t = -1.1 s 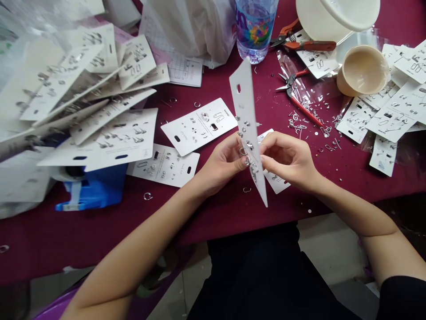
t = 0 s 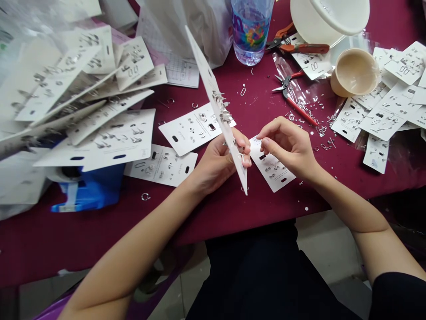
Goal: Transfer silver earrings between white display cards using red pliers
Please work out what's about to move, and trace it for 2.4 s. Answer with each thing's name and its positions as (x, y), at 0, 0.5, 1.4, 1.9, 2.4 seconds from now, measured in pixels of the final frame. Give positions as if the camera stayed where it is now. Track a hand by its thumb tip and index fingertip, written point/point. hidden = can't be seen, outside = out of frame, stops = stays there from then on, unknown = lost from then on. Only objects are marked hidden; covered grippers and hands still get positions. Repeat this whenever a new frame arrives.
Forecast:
large white earring display card: (220, 111) (211, 114) (221, 116) (204, 131) (213, 126)
left hand: (244, 148)/(242, 147) (247, 149)/(232, 148) (245, 151)/(238, 152) (227, 158)/(232, 161) (230, 156)/(235, 162)
right hand: (260, 142)/(260, 141) (343, 86)/(340, 85) (334, 112)/(332, 112) (242, 158)/(250, 156) (239, 166)/(247, 157)

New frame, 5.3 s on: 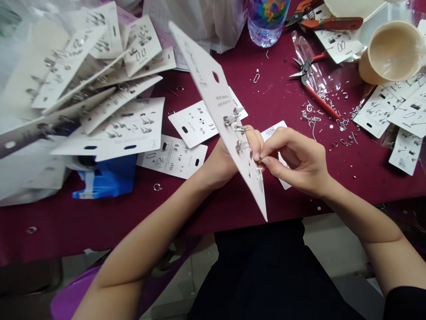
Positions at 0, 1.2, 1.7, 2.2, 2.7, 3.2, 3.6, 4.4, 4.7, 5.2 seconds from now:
large white earring display card: (225, 120) (255, 117) (306, 74) (424, 5) (372, 46) (309, 81) (274, 104) (255, 102) (258, 103) (270, 105)
left hand: (251, 151)/(250, 155) (270, 157)/(251, 148) (240, 110)/(233, 114) (238, 107)/(229, 118) (229, 149)/(234, 149) (244, 148)/(249, 152) (255, 143)/(258, 142) (256, 144)/(253, 148) (245, 141)/(256, 146) (254, 150)/(265, 150)
right hand: (262, 160)/(265, 164) (270, 149)/(267, 154) (307, 106)/(291, 97) (393, 58)/(383, 37) (349, 89)/(340, 70) (305, 107)/(292, 95) (271, 137)/(258, 118) (261, 154)/(241, 126) (259, 153)/(243, 134) (253, 151)/(256, 137)

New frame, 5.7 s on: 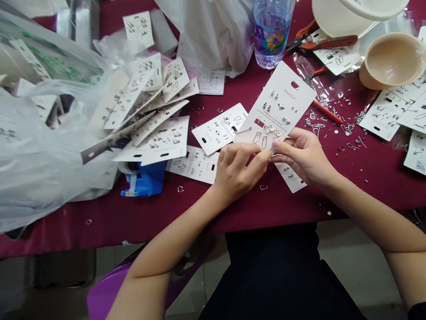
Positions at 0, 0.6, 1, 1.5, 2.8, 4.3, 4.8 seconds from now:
large white earring display card: (276, 111) (276, 112) (282, 108) (364, 40) outside hidden (328, 165)
left hand: (265, 154)/(269, 154) (265, 157)/(275, 156) (256, 150)/(261, 140) (245, 142)/(255, 124) (354, 124)/(349, 129) (285, 179)/(280, 176) (285, 179)/(279, 176)
right hand: (271, 146)/(268, 137) (270, 148)/(270, 142) (271, 144)/(271, 139) (319, 115)/(309, 101) (418, 144)/(408, 136) unknown

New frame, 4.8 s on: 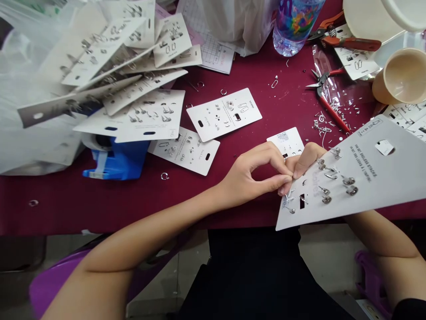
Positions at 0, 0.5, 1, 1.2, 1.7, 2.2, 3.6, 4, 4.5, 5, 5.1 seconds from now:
large white earring display card: (349, 176) (322, 175) outside outside outside outside (355, 169) (354, 170) (376, 140) (383, 119) (383, 121)
left hand: (292, 182)/(287, 179) (290, 177)/(285, 175) (289, 128)/(296, 130) (308, 117)/(315, 118) (328, 115)/(333, 116) (321, 140)/(312, 136) (305, 181)/(306, 175) (307, 177)/(306, 176) (275, 144)/(282, 143) (299, 184)/(297, 184) (299, 182)/(297, 186)
right hand: (309, 179)/(302, 179) (291, 179)/(293, 172) (416, 116)/outside (416, 116)/outside (420, 107)/outside (398, 170)/(373, 157) (329, 189)/(316, 176) (337, 171)/(318, 175) (372, 137)/(361, 134) (358, 138)/(351, 129) (357, 139)/(349, 130)

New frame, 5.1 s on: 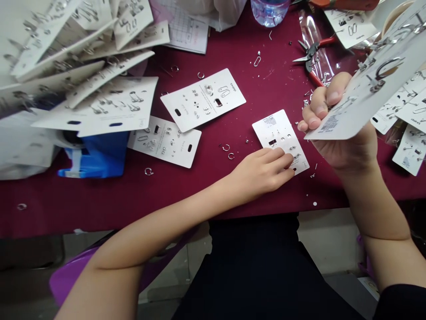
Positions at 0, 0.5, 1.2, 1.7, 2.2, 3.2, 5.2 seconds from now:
large white earring display card: (371, 82) (369, 92) (344, 151) (338, 157) (337, 155) hidden outside
small white earring display card: (280, 140) (280, 140) (280, 140) (280, 140) (280, 140) (280, 140) (316, 124)
left hand: (288, 168)/(287, 173) (286, 174)/(283, 176) (282, 159)/(272, 151) (285, 162)/(271, 157) (282, 162)/(268, 162) (280, 158)/(278, 163) (276, 108)/(248, 110)
right hand: (338, 108)/(335, 102) (351, 113)/(338, 110) (311, 157)/(303, 160) (305, 156)/(294, 164) (299, 168)/(293, 162) unknown

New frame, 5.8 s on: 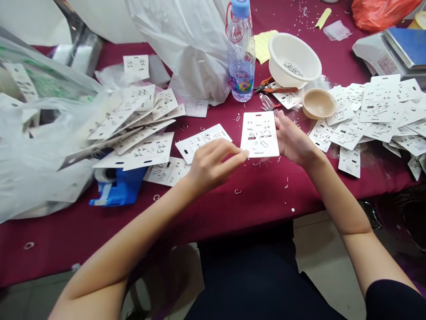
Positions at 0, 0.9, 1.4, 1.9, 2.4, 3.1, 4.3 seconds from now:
large white earring display card: (341, 103) (341, 103) (341, 103) (345, 102) (347, 54) (229, 132) (232, 133)
small white earring display card: (260, 134) (270, 128) (248, 135) (245, 138) (238, 150) stops
small tan bowl: (319, 104) (319, 104) (319, 104) (319, 104) (319, 104) (306, 112) (340, 65)
left hand: (239, 151)/(246, 158) (245, 162)/(250, 161) (241, 158)/(234, 163) (236, 157)/(230, 147) (235, 157)/(237, 157) (236, 151)/(232, 164) (236, 152)/(234, 162)
right hand: (273, 109)/(254, 122) (270, 132)/(271, 113) (333, 114)/(349, 98) (351, 112)/(357, 107) (342, 88)/(352, 95) (293, 127)/(295, 120) (306, 57)/(309, 60)

